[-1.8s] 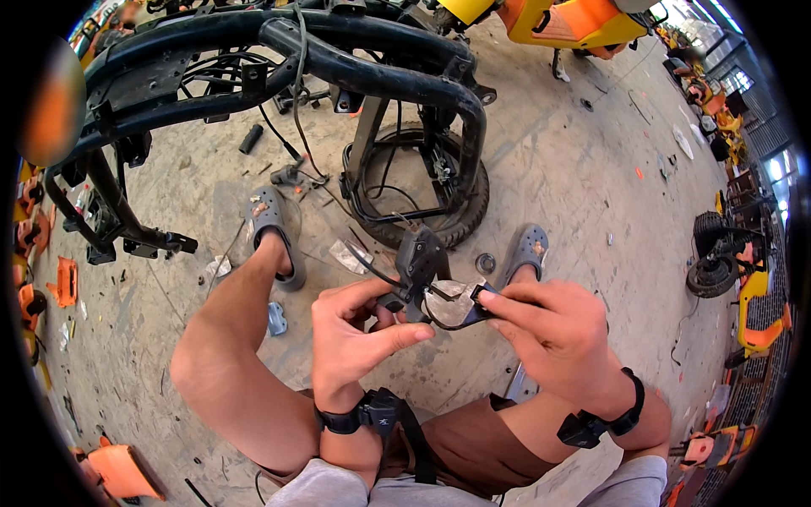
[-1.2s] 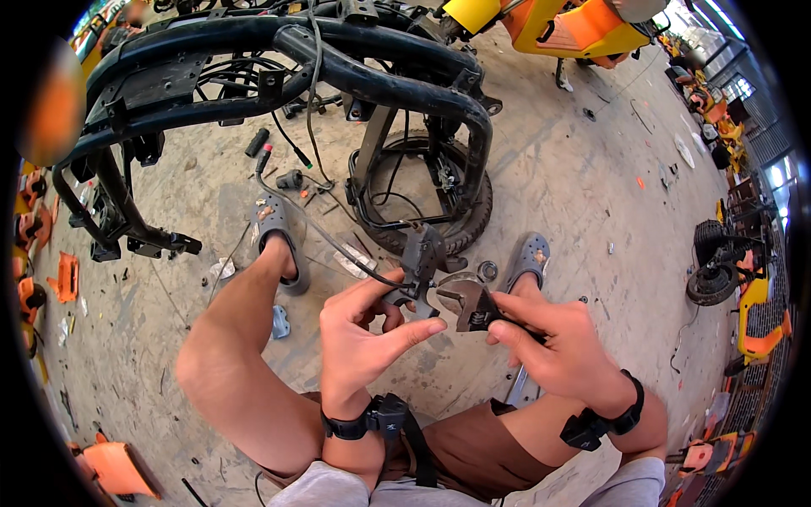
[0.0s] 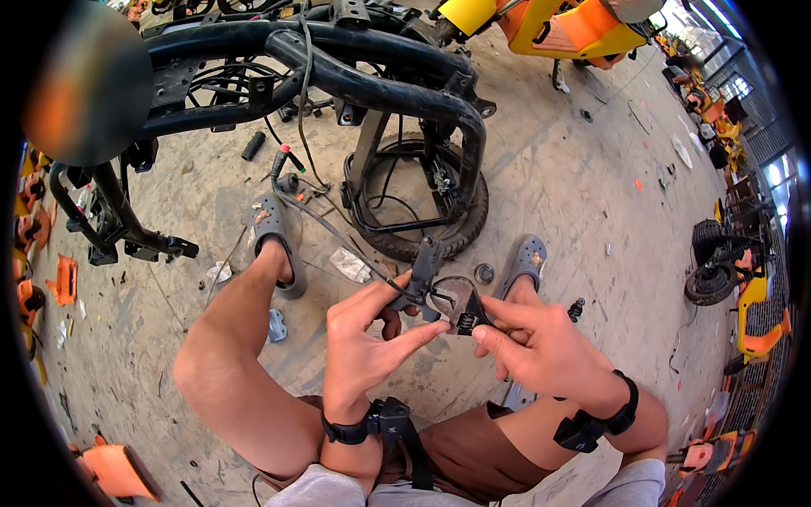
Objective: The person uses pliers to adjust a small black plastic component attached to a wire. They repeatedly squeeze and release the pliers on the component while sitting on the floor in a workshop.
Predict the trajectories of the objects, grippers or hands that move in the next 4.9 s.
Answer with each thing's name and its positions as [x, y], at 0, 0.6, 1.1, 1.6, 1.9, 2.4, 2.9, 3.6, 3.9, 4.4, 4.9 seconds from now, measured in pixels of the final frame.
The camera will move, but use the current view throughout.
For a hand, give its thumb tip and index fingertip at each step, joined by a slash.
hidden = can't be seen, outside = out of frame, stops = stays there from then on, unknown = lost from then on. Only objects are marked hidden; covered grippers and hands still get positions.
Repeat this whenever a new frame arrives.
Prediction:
adjustable wrench with black handle: [476, 317] [475, 313] [469, 308] [480, 309] [489, 306] [486, 311] [480, 321] [477, 322] [479, 318] [474, 312] [487, 303]
left hand: [440, 326]/[412, 273] [441, 326]/[410, 284] [441, 325]/[407, 291] [441, 334]/[412, 300] [432, 324]/[402, 292] [439, 323]/[403, 280] [442, 327]/[411, 276] [439, 328]/[407, 275] [442, 326]/[411, 281] [437, 332]/[405, 301] [439, 324]/[405, 289]
right hand: [481, 335]/[474, 307] [483, 333]/[480, 298] [489, 330]/[477, 292] [528, 320]/[492, 294] [520, 310]/[503, 291] [494, 331]/[490, 303] [488, 340]/[475, 318] [482, 345]/[477, 322] [483, 343]/[485, 303] [500, 330]/[487, 299] [516, 313]/[502, 290]

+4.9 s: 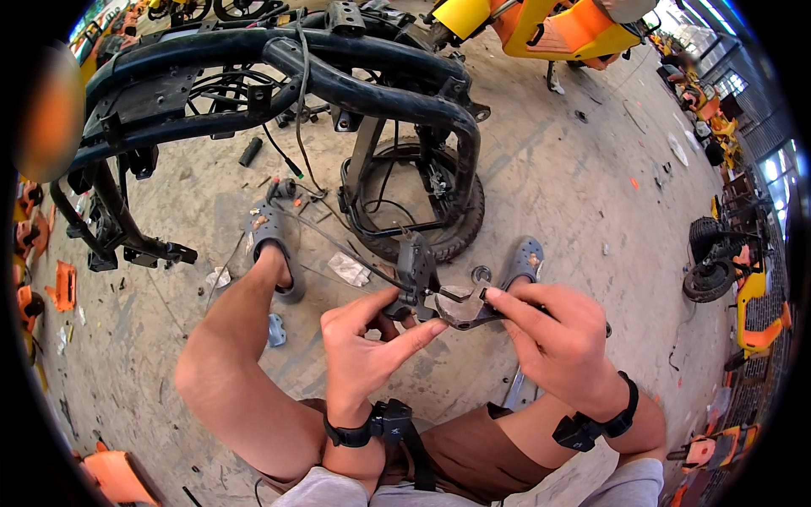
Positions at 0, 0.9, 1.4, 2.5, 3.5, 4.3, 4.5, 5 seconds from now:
black brake lever assembly with wire: [414, 274] [421, 278] [421, 284] [412, 295] [411, 282] [407, 269] [389, 263] [382, 265]
adjustable wrench with black handle: [484, 304] [481, 317] [479, 322] [477, 330] [466, 315] [467, 306] [462, 314] [475, 305]
left hand: [437, 326]/[404, 292] [445, 327]/[407, 278] [441, 330]/[414, 272] [422, 337]/[403, 298] [395, 311]/[396, 315] [385, 283]/[396, 298] [371, 279]/[379, 287] [382, 287]/[374, 263]
right hand: [513, 313]/[498, 292] [490, 332]/[483, 313] [487, 328]/[472, 328] [481, 348]/[477, 336] [502, 335]/[489, 305] [504, 327]/[488, 299] [484, 326]/[481, 305] [485, 313]/[480, 291]

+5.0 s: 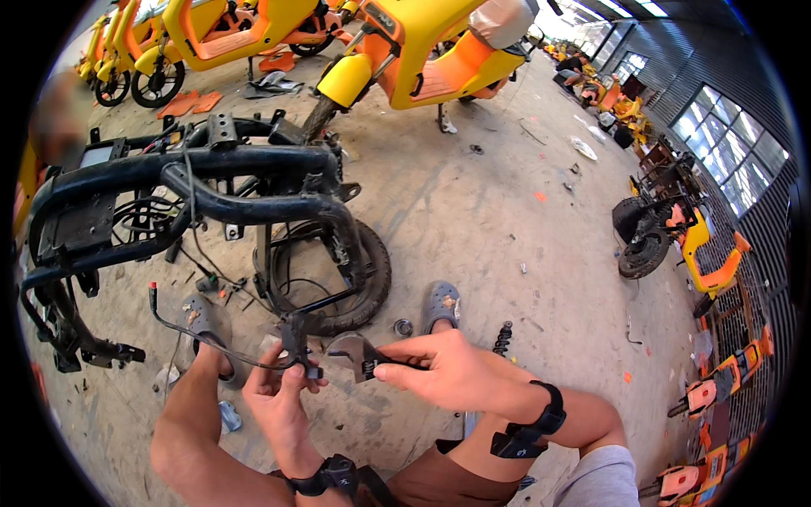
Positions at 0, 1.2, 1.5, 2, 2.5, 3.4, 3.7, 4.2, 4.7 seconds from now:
black brake lever assembly with wire: [294, 343] [327, 337] [324, 343] [321, 342] [322, 341] [306, 345] stops
adjustable wrench with black handle: [375, 363] [379, 368] [375, 374] [373, 373] [364, 368] [369, 379] [364, 380] [361, 373] [377, 363]
left hand: [296, 362]/[288, 343] [316, 361]/[305, 342] [315, 364]/[303, 344] [309, 365]/[305, 347] [296, 355]/[308, 347] [292, 371]/[290, 350] [299, 372]/[288, 351] [295, 367]/[294, 354] [287, 364]/[288, 350]
right hand: [383, 368]/[379, 350] [388, 381]/[387, 363] [378, 391]/[380, 374] [377, 389]/[380, 371] [402, 381]/[371, 360] [376, 398]/[365, 377] [366, 398]/[358, 376] [381, 390]/[367, 365] [398, 377]/[380, 356]

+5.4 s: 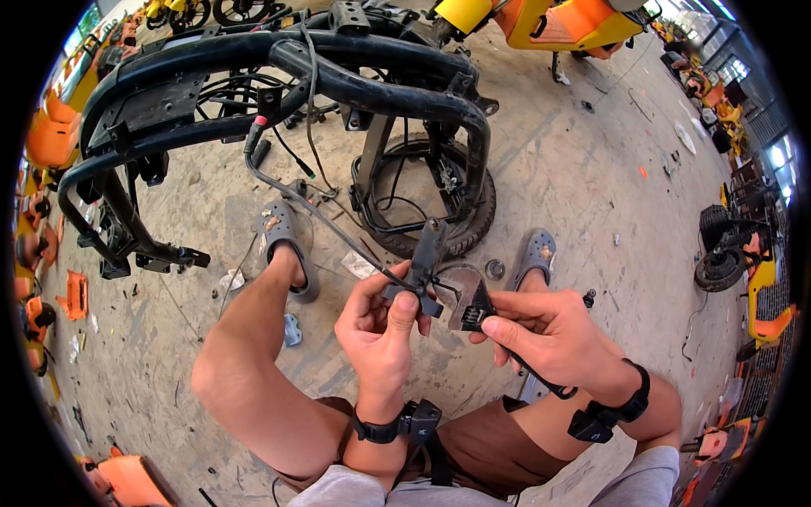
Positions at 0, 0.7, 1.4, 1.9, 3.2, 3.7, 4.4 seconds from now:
right hand: [490, 325]/[471, 306] [521, 323]/[497, 288] [488, 325]/[484, 297] [493, 321]/[479, 302] [499, 328]/[478, 306] [501, 332]/[492, 296] [492, 340]/[491, 294]

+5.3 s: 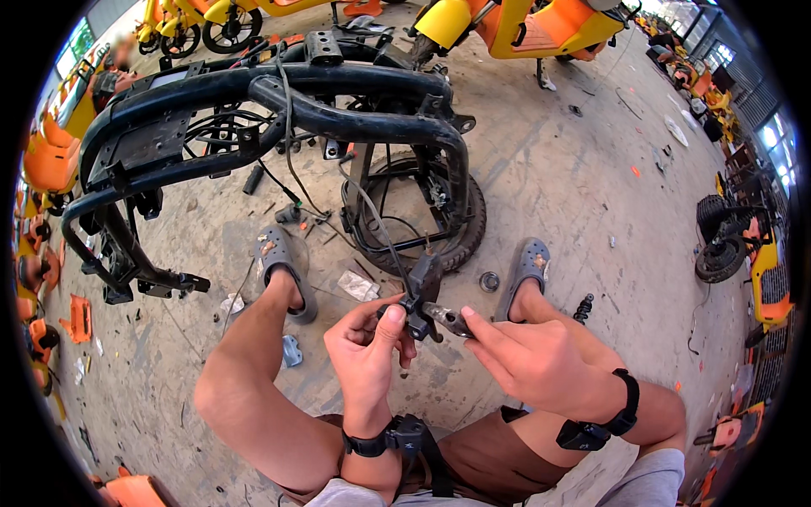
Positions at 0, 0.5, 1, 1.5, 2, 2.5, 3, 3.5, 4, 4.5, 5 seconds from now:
black brake lever assembly with wire: [421, 292] [422, 290] [392, 283] [406, 296] [408, 298] [411, 286] [403, 287] [408, 297] [412, 287] stops
adjustable wrench with black handle: [463, 326] [465, 318] [470, 327] [470, 333] [467, 334] [459, 318] [470, 326] [474, 340] [465, 329] [461, 317] [475, 325]
left hand: [394, 307]/[400, 303] [388, 300]/[404, 304] [381, 312]/[370, 285] [397, 321]/[383, 290] [395, 322]/[383, 294] [376, 292]/[390, 315] [383, 314]/[378, 289] [396, 326]/[383, 289] [394, 315]/[389, 295] [381, 298]/[396, 301] [398, 310]/[391, 281]
right hand: [482, 351]/[468, 314] [508, 339]/[471, 311] [479, 345]/[463, 311] [476, 346]/[456, 321] [472, 356]/[455, 332] [499, 337]/[465, 307] [476, 336]/[459, 320] [479, 340]/[459, 342] [472, 347]/[461, 324] [499, 335]/[470, 304] [480, 335]/[462, 323]

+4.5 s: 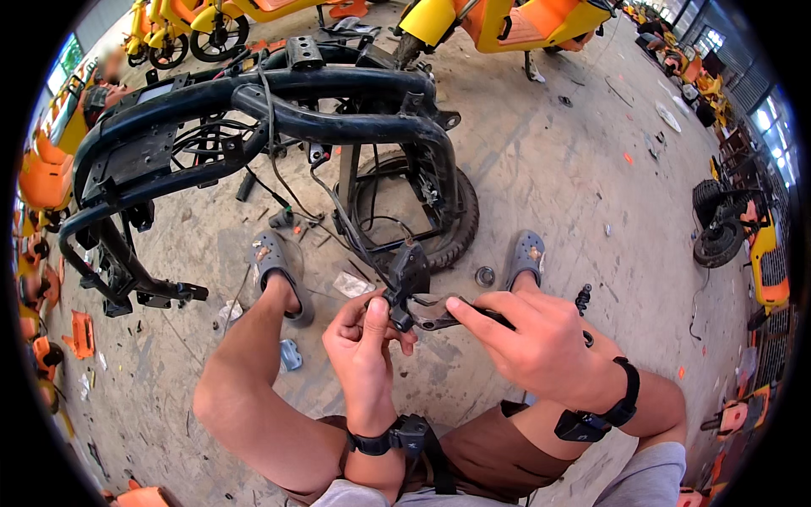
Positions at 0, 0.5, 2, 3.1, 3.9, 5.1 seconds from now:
adjustable wrench with black handle: [452, 313] [467, 321] [465, 333] [457, 321] [465, 337] [462, 336]
left hand: [373, 298]/[388, 300] [390, 309]/[382, 280] [387, 323]/[371, 295] [382, 308]/[383, 297] [375, 323]/[372, 297] [379, 321]/[376, 302]
right hand: [492, 330]/[460, 300] [471, 331]/[454, 319] [472, 357]/[462, 325] [475, 344]/[465, 307] [472, 350]/[451, 328] [469, 358]/[464, 316]

